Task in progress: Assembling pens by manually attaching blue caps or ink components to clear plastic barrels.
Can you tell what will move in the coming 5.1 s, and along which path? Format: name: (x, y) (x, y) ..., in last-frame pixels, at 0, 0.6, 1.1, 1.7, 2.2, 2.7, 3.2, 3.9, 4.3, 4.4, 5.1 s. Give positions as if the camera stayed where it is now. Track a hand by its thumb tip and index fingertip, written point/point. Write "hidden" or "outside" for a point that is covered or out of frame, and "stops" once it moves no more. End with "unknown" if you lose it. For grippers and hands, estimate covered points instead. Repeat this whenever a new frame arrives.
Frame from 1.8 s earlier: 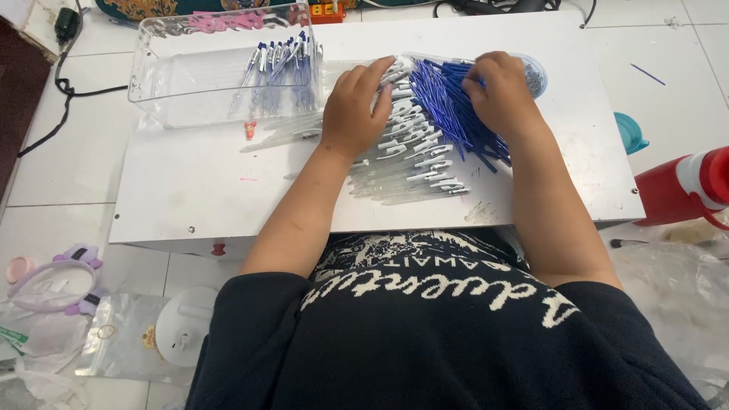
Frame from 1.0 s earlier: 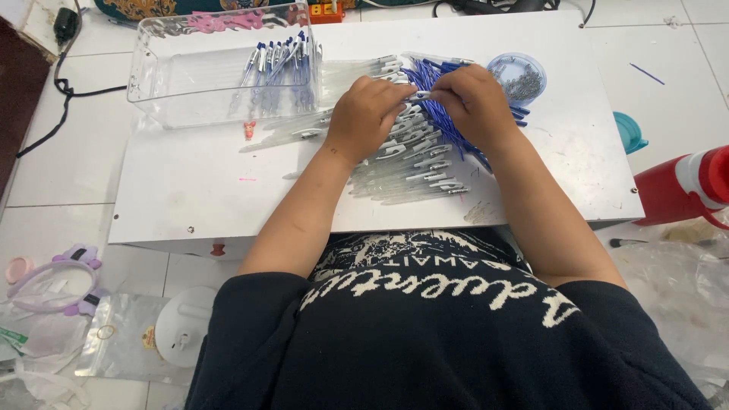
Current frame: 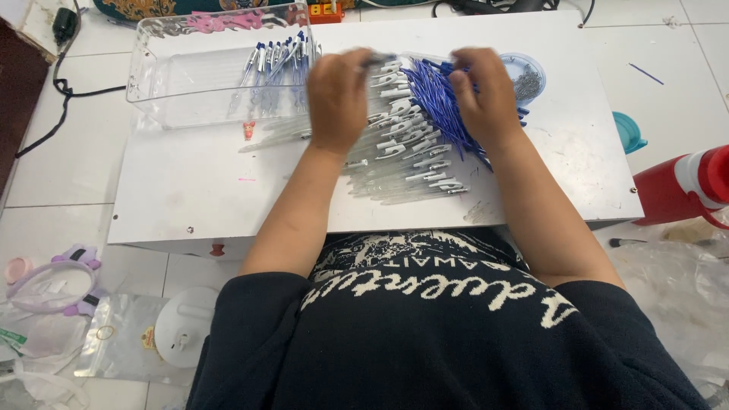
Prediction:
clear pen barrel with white clip: hidden hidden hidden hidden (389, 81) (393, 73) (409, 79) (399, 73) stops
left hand: (375, 64)/(372, 54) (321, 50)/(320, 37) (362, 101)/(367, 98) (364, 99)/(368, 101) (371, 89)/(373, 88) (383, 88)/(384, 76) (388, 92)/(397, 87) (385, 88)/(389, 85) (378, 83)/(384, 78) stops
right hand: (453, 70)/(452, 54) (485, 58)/(483, 55) (523, 58)/(519, 57) (495, 72)/(508, 65) (505, 65)/(507, 68) (512, 60)/(513, 64) (456, 68)/(457, 68) (425, 114)/(442, 118) (468, 67)/(472, 73) (481, 55)/(480, 63) (486, 53)/(486, 64)

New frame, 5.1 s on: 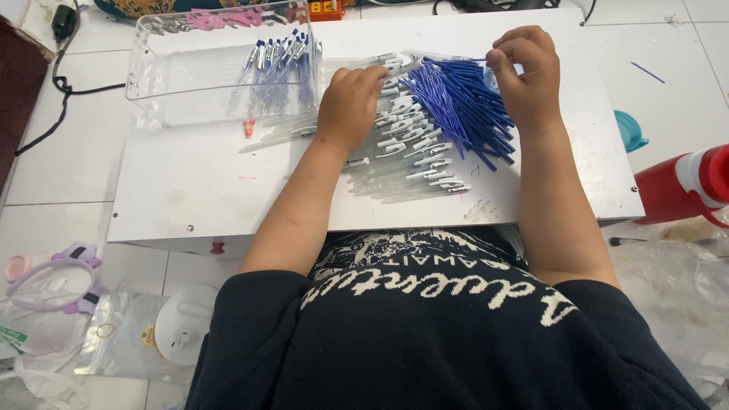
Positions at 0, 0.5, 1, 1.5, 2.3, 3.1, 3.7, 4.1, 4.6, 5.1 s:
clear pen barrel with white clip: (398, 68) (398, 67) (402, 74) (406, 78) (412, 90) (277, 29) hidden hidden hidden hidden
thin blue ink refill: (460, 60) (447, 38) hidden hidden hidden hidden hidden hidden hidden hidden
blue pen plunger cap: hidden hidden (457, 64) (440, 73) (436, 88) hidden hidden hidden hidden hidden
left hand: (379, 83)/(387, 78) (380, 83)/(384, 82) (385, 86)/(389, 83) (385, 89)/(390, 85) (396, 100)/(404, 89) (281, 43)/(263, 25) (340, 98)/(354, 89) (342, 93)/(356, 98) (372, 89)/(372, 89) (373, 89)/(375, 86)
right hand: (489, 50)/(489, 61) (462, 86)/(466, 76) (472, 65)/(465, 64) (456, 73)/(451, 72) (440, 86)/(433, 71) (504, 46)/(529, 26) (549, 45)/(545, 50) (507, 78)/(506, 72) (509, 81)/(509, 79) (513, 82)/(512, 80)

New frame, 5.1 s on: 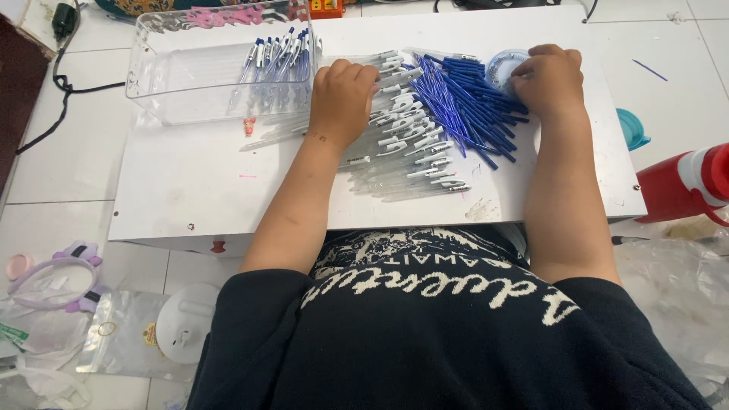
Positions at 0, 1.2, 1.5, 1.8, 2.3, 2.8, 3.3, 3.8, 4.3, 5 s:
clear pen barrel with white clip: (395, 79) (410, 84) (409, 89) (402, 69) (393, 52) (393, 56) (395, 68) (383, 50) (406, 71) (410, 77)
left hand: (374, 87)/(375, 84) (387, 95)/(390, 89) (388, 95)/(392, 88) (381, 86)/(385, 83) (370, 72)/(375, 66) (370, 75)/(381, 63) (362, 79)/(381, 70) (365, 68)/(371, 63) (382, 86)/(392, 75) (384, 90)/(395, 81)
right hand: (514, 80)/(513, 78) (453, 71)/(449, 70) (445, 78)/(440, 75) (440, 84)/(443, 57) (456, 84)/(458, 88) (490, 52)/(483, 50) (486, 53)/(478, 54) (466, 80)/(473, 66) (457, 72)/(453, 70) (443, 81)/(447, 62)

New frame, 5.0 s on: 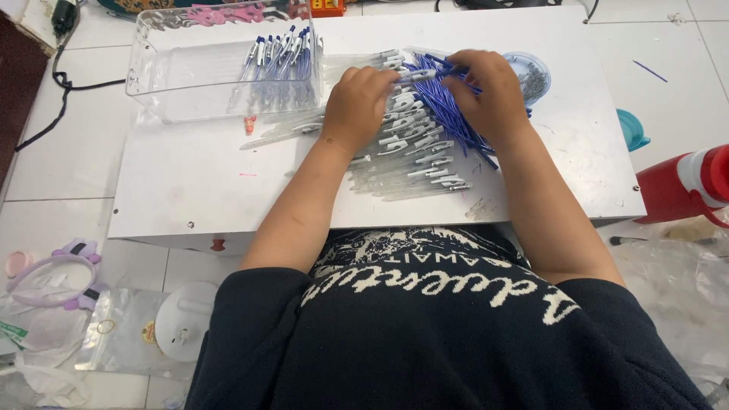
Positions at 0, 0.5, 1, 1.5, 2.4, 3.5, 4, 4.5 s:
clear pen barrel with white clip: (412, 76) (413, 79) (419, 88) (281, 25) hidden hidden hidden hidden
left hand: (386, 88)/(397, 79) (390, 89)/(398, 79) (399, 94)/(409, 84) (287, 43)/(270, 23) (363, 95)/(362, 100) (372, 80)/(377, 80) (374, 84)/(378, 84) (377, 82)/(382, 75)
right hand: (445, 80)/(449, 61) (458, 66)/(457, 95) (445, 78)/(443, 102) (512, 40)/(522, 30) (512, 78)/(509, 79) (523, 65)/(510, 67) (498, 81)/(506, 80) (519, 49)/(517, 53)

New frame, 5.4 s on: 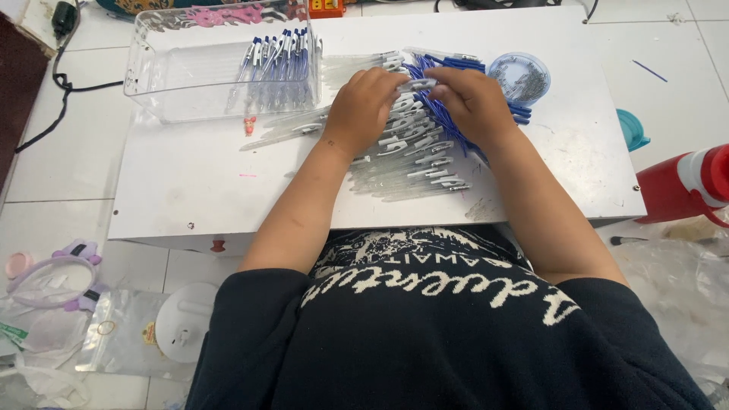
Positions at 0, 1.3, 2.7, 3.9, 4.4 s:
clear pen barrel with white clip: (416, 84) (399, 68) (412, 74) (416, 81) (411, 72)
left hand: (395, 94)/(407, 80) (384, 83)/(389, 71) (393, 88)/(401, 73) (402, 95)/(408, 73) (386, 78)/(386, 54)
right hand: (435, 88)/(425, 72) (471, 90)/(472, 91) (457, 71)/(454, 69) (448, 75)/(439, 74) (463, 58)/(459, 63)

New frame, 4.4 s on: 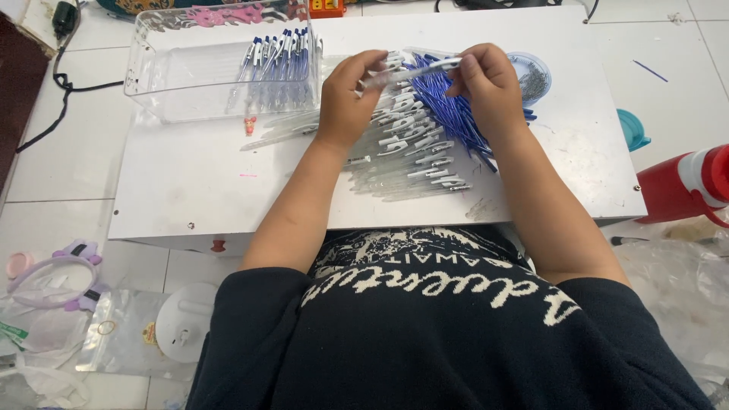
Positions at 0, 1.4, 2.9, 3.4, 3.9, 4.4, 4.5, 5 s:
left hand: (387, 78)/(387, 54) (373, 58)/(376, 58) (374, 59)/(377, 59) (382, 64)/(386, 64) stops
right hand: (465, 58)/(460, 63) (448, 74)/(444, 72) (457, 68)/(452, 66) (461, 66)/(456, 65) (465, 71)/(461, 76) (461, 75)/(453, 79) (460, 73)/(452, 75) (464, 75)/(460, 81)

